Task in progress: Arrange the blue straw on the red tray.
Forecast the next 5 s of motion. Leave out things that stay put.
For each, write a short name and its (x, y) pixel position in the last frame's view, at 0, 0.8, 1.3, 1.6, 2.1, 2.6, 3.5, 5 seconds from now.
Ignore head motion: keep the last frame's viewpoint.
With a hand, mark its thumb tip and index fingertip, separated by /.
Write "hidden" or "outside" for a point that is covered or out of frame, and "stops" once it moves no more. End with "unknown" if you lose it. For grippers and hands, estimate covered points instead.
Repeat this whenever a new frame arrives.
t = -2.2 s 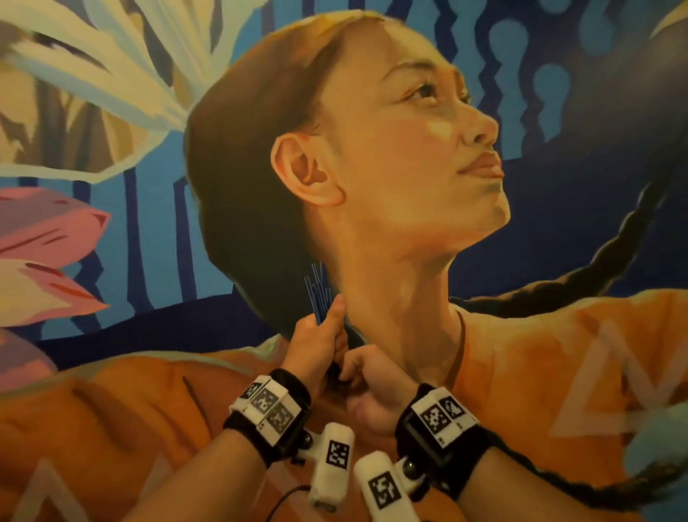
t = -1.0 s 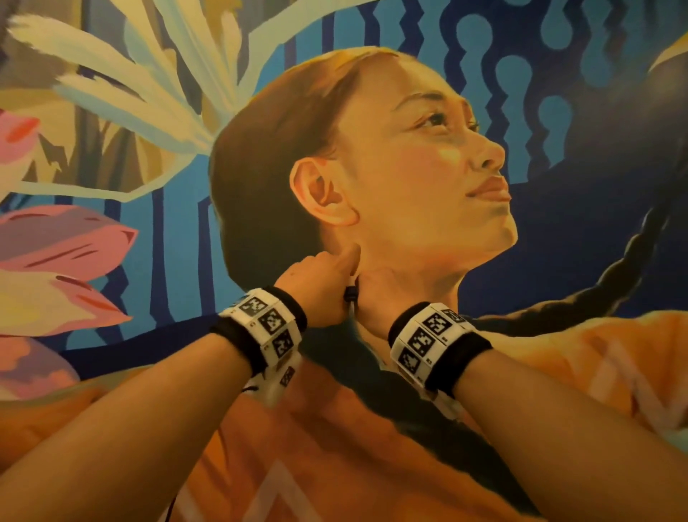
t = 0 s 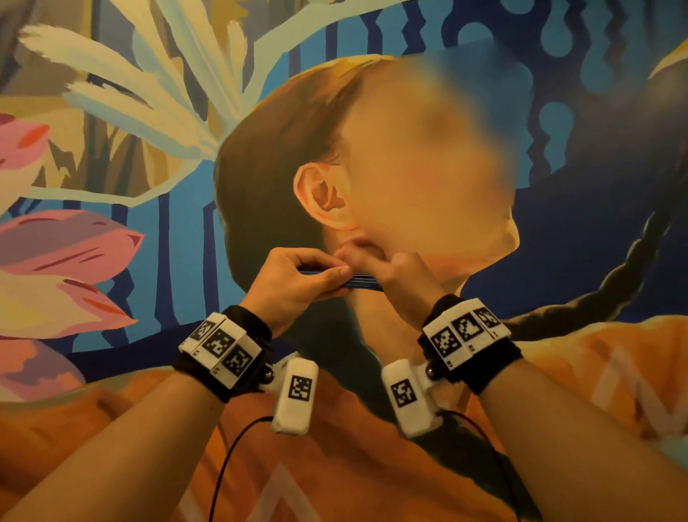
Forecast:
bundle of blue straws: (353, 281) (343, 277) (337, 293) (336, 304) (335, 431) outside outside outside
left hand: (347, 272)/(348, 269) (311, 252)/(308, 273) (322, 254)/(315, 278) (337, 299)/(345, 309) (337, 433)/(346, 429) outside outside outside
right hand: (339, 257)/(338, 256) (343, 272)/(350, 253) (333, 326)/(337, 321) (343, 333)/(348, 344) (345, 485)/(341, 481) outside outside outside

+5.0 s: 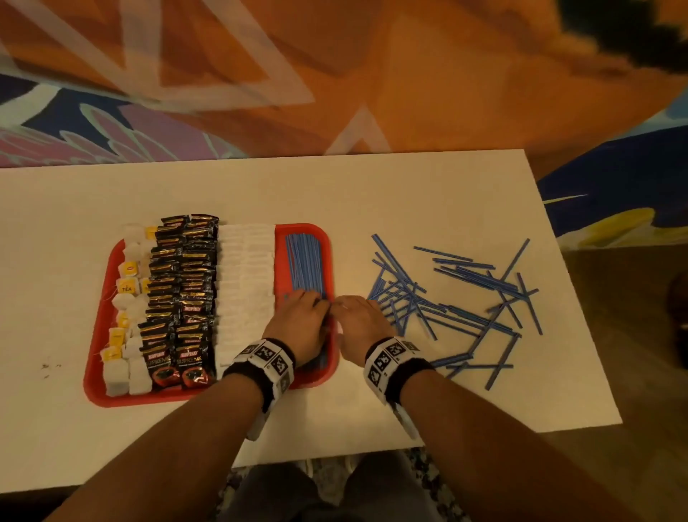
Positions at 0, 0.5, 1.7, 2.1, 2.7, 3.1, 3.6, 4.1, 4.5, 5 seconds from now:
bundle of blue straws: (313, 350) (304, 330) (304, 330) (304, 330) (304, 330) (304, 330) (304, 330) hidden hidden hidden
bundle of blue straws: (404, 299) (420, 298) (446, 314) (455, 314) (475, 313) (474, 314) (449, 300) (452, 295) (465, 280) (506, 139)
left hand: (326, 325)/(328, 309) (390, 323)/(393, 283) (441, 351)/(411, 293) (426, 327)/(423, 309) (451, 323)/(446, 304) (447, 315)/(443, 309) (429, 310)/(429, 296) (425, 313)/(434, 302) (441, 290)/(442, 290) (501, 135)/(482, 179)
right hand: (340, 330)/(332, 307) (474, 364)/(482, 316) (457, 329)/(447, 300) (462, 331)/(455, 308) (474, 330)/(474, 308) (489, 334)/(488, 316) (486, 334)/(484, 317) (491, 305)/(485, 296) (482, 239)/(473, 242) (511, 81)/(513, 61)

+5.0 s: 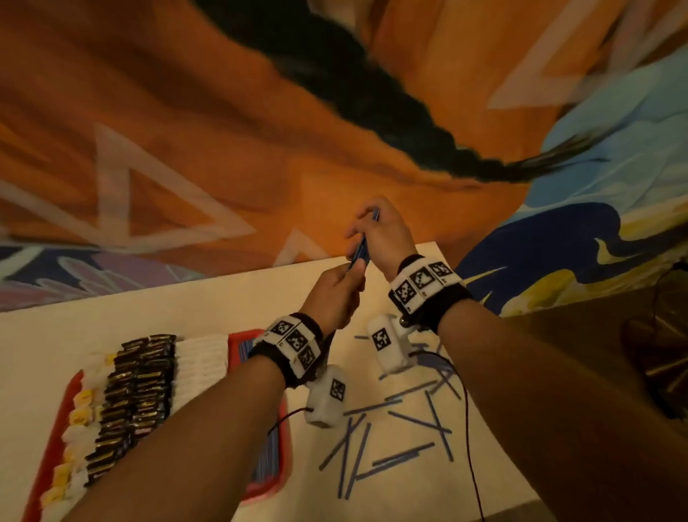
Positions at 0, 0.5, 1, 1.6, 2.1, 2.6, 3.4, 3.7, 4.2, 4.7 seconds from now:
bundle of blue straws: (356, 259) outside hidden hidden hidden hidden hidden hidden hidden hidden
left hand: (361, 253)/(353, 285) outside unknown
right hand: (360, 220)/(354, 211) outside outside outside unknown

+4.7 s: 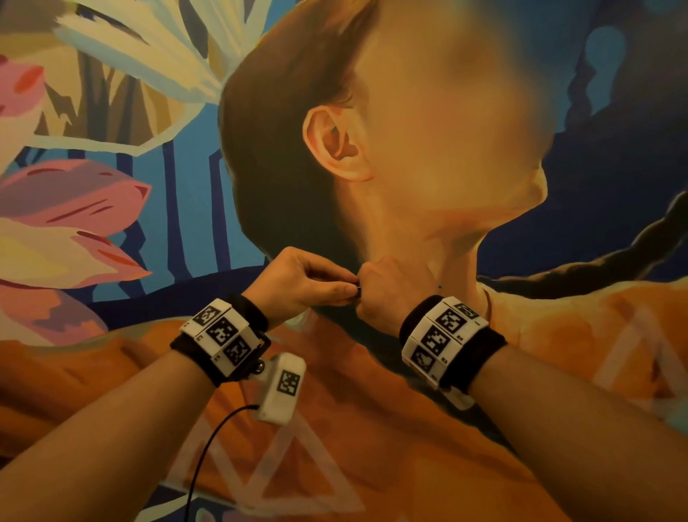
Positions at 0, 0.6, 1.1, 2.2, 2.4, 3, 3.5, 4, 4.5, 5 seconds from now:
bundle of blue straws: (358, 291) (361, 290) (370, 295) (363, 289) (355, 295) (342, 284) (331, 282) (339, 285) (336, 299) (343, 372)
left hand: (350, 289)/(357, 281) (342, 287)/(348, 283) (363, 289)/(370, 283) (352, 282)/(357, 281) (349, 286)/(352, 287) (328, 253)/(330, 276) (327, 248)/(324, 272) (317, 256)/(322, 282) (323, 261)/(319, 287) (346, 368)/(355, 358)
right hand: (351, 289)/(367, 292) (347, 305)/(364, 305) (370, 288)/(380, 297) (351, 250)/(341, 263) (352, 320)/(343, 311) (343, 295)/(343, 291) (342, 272)/(340, 267) (332, 294)/(337, 288) (335, 329)/(343, 326) (355, 400)/(352, 401)

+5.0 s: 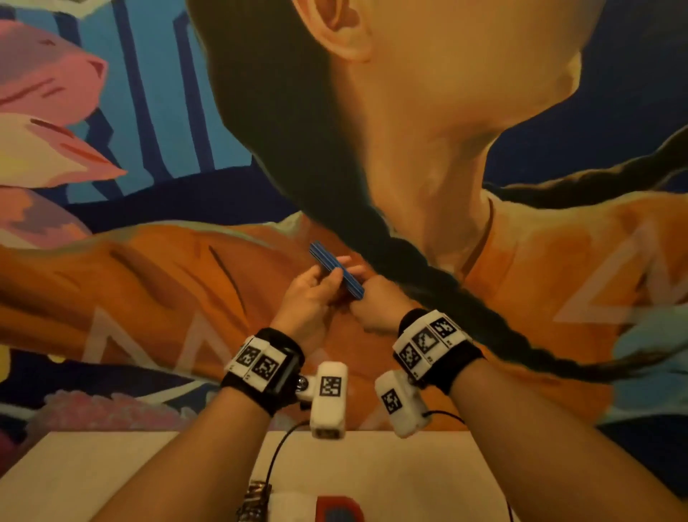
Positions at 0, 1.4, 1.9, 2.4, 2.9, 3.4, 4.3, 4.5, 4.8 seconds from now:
bundle of blue straws: (337, 270) outside outside outside outside outside hidden hidden hidden
left hand: (340, 266)/(350, 258) outside outside outside outside outside outside outside outside
right hand: (349, 299)/(345, 300) outside outside outside outside outside outside outside outside

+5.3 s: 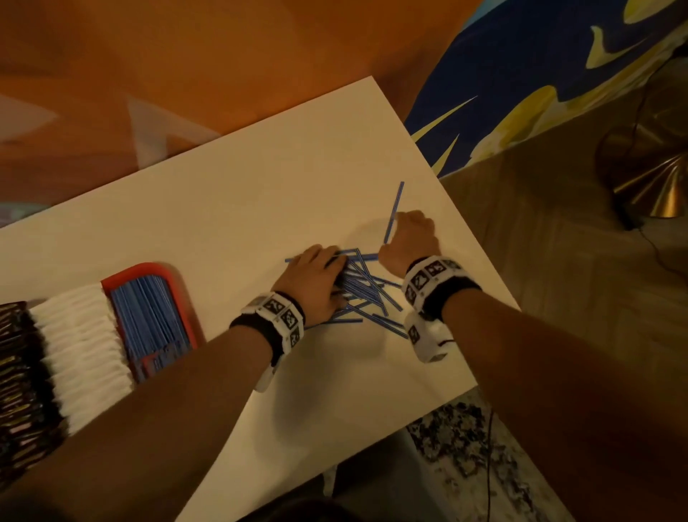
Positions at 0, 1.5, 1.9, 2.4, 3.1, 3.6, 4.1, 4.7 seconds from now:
bundle of blue straws: (355, 283) (344, 304) (313, 284) (270, 283) (216, 269) (220, 262) (205, 265) (208, 249)
small bunch of loose blue straws: (369, 316) (292, 371) stops
left hand: (349, 297)/(344, 250) (333, 309)/(334, 299) (313, 299)/(311, 304) (289, 293)/(274, 318) (229, 239)/(222, 301) (225, 263)/(210, 299) (186, 287)/(164, 237) (168, 246)/(178, 260)
right hand: (385, 253)/(393, 221) (412, 295)/(394, 285) (387, 267)/(369, 264) (264, 235)/(254, 259) (257, 256)/(233, 310) (146, 175)/(178, 227) (198, 298)/(207, 279) (169, 287)/(205, 271)

